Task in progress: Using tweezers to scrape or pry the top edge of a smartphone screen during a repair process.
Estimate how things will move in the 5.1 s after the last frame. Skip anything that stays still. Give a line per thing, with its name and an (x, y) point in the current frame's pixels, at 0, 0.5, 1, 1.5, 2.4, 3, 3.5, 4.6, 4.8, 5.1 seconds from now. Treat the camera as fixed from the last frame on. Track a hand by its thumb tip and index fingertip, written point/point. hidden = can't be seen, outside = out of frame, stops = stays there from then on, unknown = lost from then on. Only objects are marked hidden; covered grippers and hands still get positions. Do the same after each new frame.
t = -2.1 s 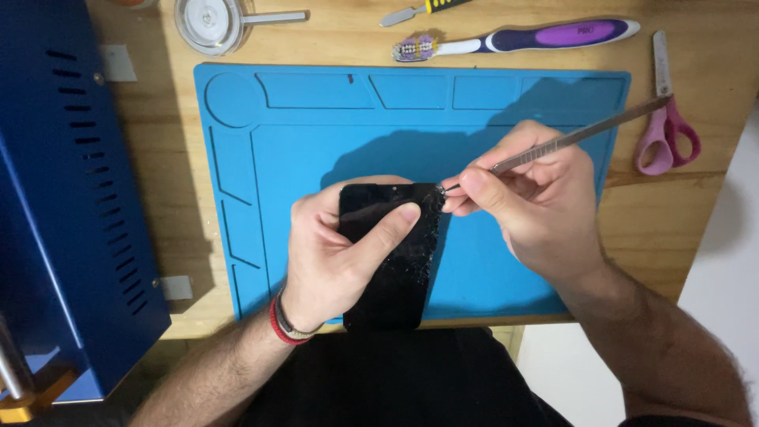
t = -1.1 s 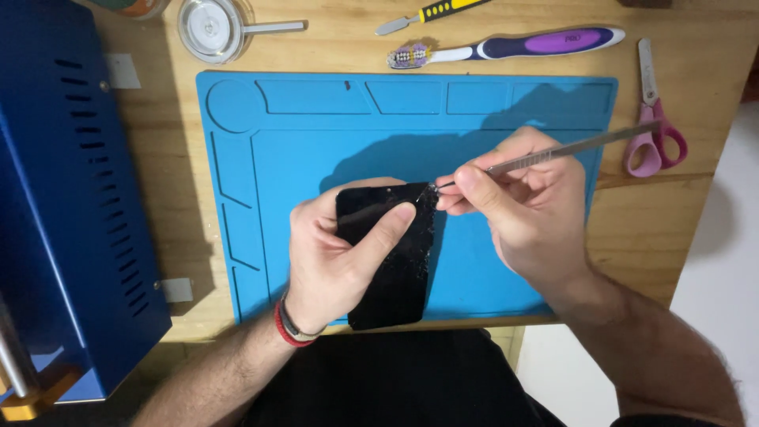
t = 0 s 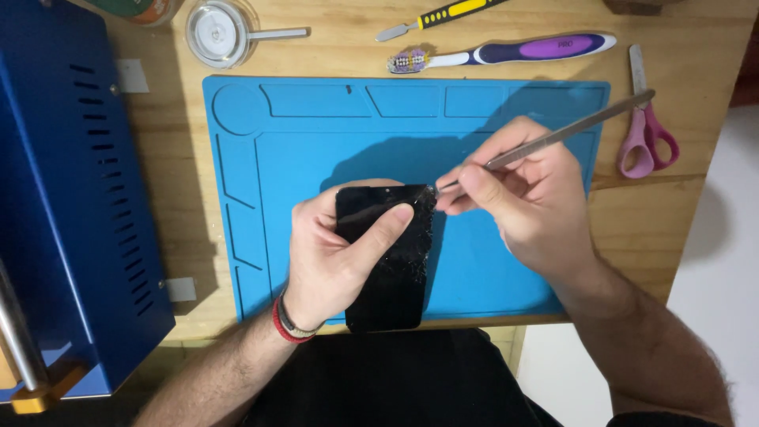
slim metal scalpel-like tweezers: (543, 141) (536, 157) (470, 185) (545, 176) (525, 158) (480, 195) (531, 149) (548, 125) (539, 121) (548, 120)
left hand: (405, 210)/(404, 196) (417, 221)/(418, 207) stops
right hand: (459, 173)/(470, 168) (463, 136)/(467, 132) (434, 155)/(435, 142) (484, 138)/(477, 133) (478, 136)/(472, 122) (450, 163)/(446, 155) (487, 130)/(472, 119) (508, 113)/(491, 110) (500, 110)/(486, 110) (512, 103)/(498, 109)

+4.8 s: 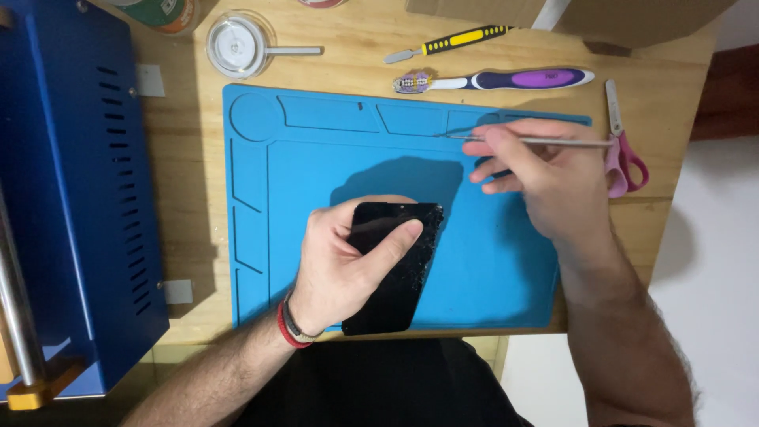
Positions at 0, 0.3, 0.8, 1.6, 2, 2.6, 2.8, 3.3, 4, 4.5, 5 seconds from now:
slim metal scalpel-like tweezers: (528, 140) (536, 139) (530, 177) (546, 176) (542, 181) (534, 181) (533, 178) (539, 176) (547, 185) (539, 185) (531, 181)
right hand: (492, 128)/(480, 129) (503, 123)/(491, 128) (469, 195)/(466, 187) (454, 199)/(471, 197) (455, 190)/(472, 197) (452, 194)/(464, 203) (450, 195)/(464, 204) (459, 196)/(472, 201) (450, 200)/(467, 203) stops

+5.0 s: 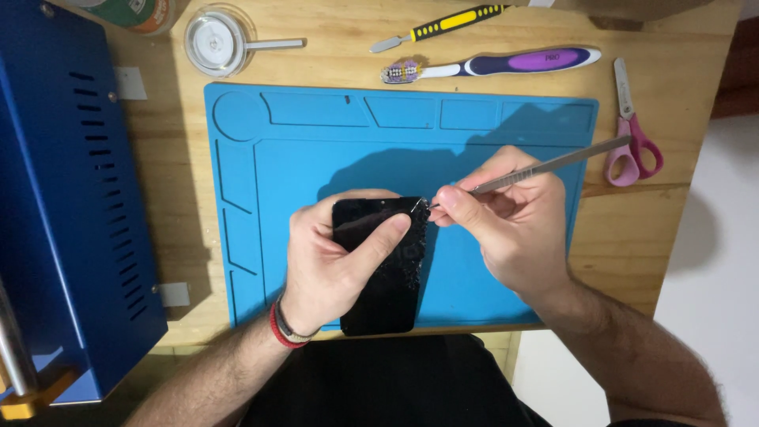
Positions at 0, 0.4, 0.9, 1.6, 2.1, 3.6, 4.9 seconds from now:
slim metal scalpel-like tweezers: (529, 172) (534, 164) (532, 160) (539, 158) (536, 170) (529, 175) (527, 174)
right hand: (443, 192)/(460, 197) (444, 194)/(460, 194) (439, 203)/(458, 202) (457, 184)/(471, 178) (455, 184)/(480, 183) stops

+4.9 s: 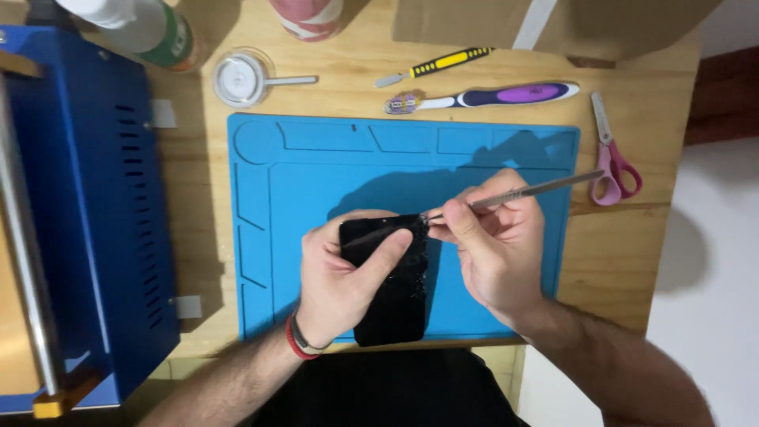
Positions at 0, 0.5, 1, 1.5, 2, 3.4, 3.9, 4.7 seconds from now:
cracked black smartphone screen: (389, 280) (379, 288) stops
slim metal scalpel-like tweezers: (514, 195) (523, 206) (511, 292) (501, 309) (501, 305) (506, 305) (506, 305) (500, 307)
left hand: (403, 234)/(402, 227) (403, 245)/(400, 236) (406, 251)/(407, 249) (407, 245)/(410, 241) stops
right hand: (450, 207)/(473, 203) (449, 217)/(464, 211) (463, 269)/(470, 260) (460, 272)/(460, 262) (461, 267)/(459, 257) (458, 265)/(458, 257) (461, 264)/(460, 257) (451, 261)/(457, 258)

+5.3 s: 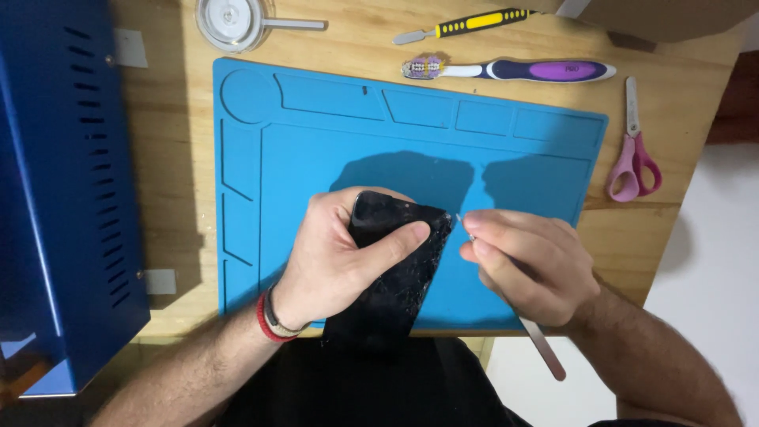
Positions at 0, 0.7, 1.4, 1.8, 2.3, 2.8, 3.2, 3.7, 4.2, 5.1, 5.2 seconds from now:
slim metal scalpel-like tweezers: (510, 297) (513, 301) (499, 301) (508, 296) (582, 161) (569, 168) (560, 178) (563, 178) (568, 179) (563, 160) (562, 161)
left hand: (424, 228)/(418, 229) (425, 226)/(419, 230) (422, 228)/(415, 231) (425, 228)/(415, 232) (426, 225)/(421, 217) (424, 225)/(418, 217) (423, 225)/(418, 216) (426, 226)/(421, 217) (427, 228)/(422, 219) (435, 240)/(431, 234) (436, 240)/(430, 235)
right hand: (472, 254)/(478, 246) (469, 252)/(477, 246) (458, 241)/(468, 253) (472, 248)/(480, 244) (502, 182)/(507, 177) (478, 199)/(494, 191) (476, 194)/(492, 191) (476, 195)/(494, 192) (485, 190)/(501, 188) (481, 201)/(492, 195) (480, 201)/(491, 197)

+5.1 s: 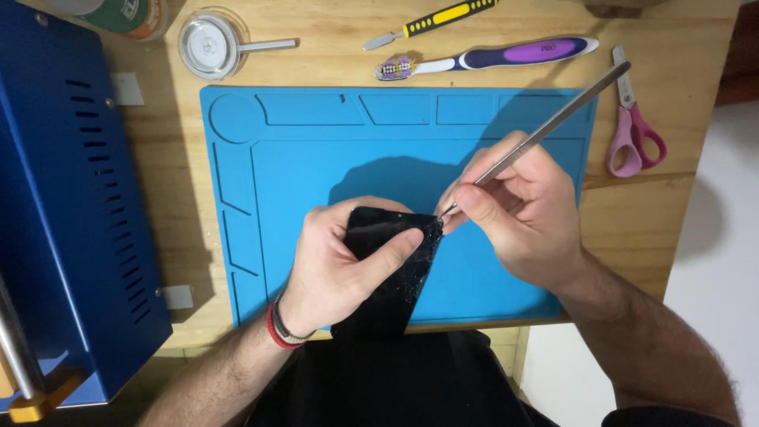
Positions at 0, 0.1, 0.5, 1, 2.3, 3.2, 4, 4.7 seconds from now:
slim metal scalpel-like tweezers: (534, 140) (533, 141) (528, 142) (531, 141) (501, 135) (462, 191) (508, 170) (480, 196)
right hand: (457, 191)/(469, 183) (456, 191)/(468, 186) (453, 195)/(465, 190) (454, 193)/(468, 185) (451, 188)/(461, 184) (430, 155)/(431, 150) (464, 141)/(454, 137) (454, 158)/(456, 166)

